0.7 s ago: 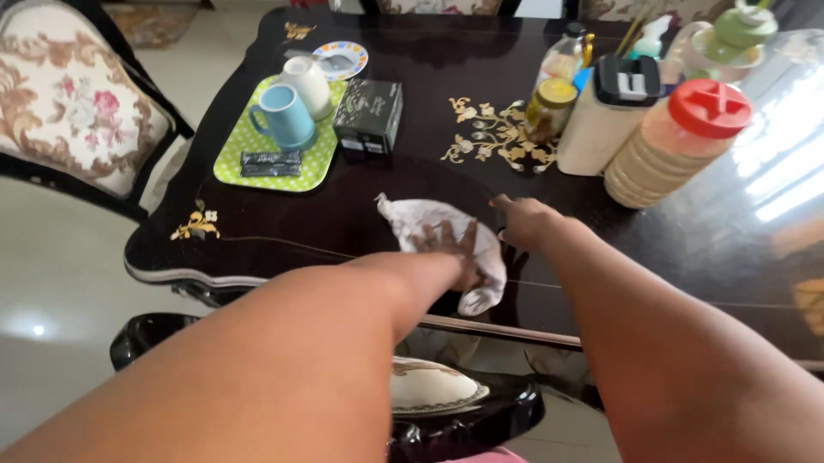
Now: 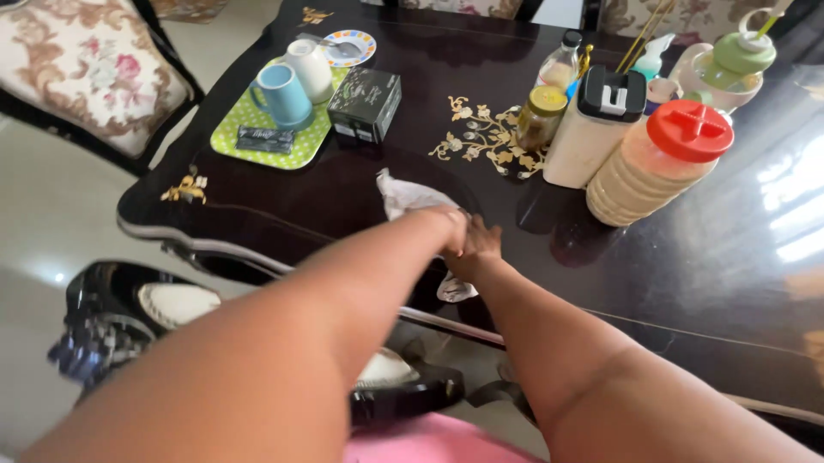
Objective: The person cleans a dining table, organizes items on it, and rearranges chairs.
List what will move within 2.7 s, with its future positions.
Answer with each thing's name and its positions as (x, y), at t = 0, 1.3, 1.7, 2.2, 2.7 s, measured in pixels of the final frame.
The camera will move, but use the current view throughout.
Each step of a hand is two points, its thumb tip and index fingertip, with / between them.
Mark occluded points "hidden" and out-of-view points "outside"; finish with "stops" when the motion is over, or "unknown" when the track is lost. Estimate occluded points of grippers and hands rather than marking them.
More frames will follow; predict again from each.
white cleaning cloth: (435, 225) (672, 296) stops
left hand: (463, 254)/(463, 224) (819, 382)/(808, 330) outside outside outside
right hand: (443, 249)/(449, 225) outside outside outside outside

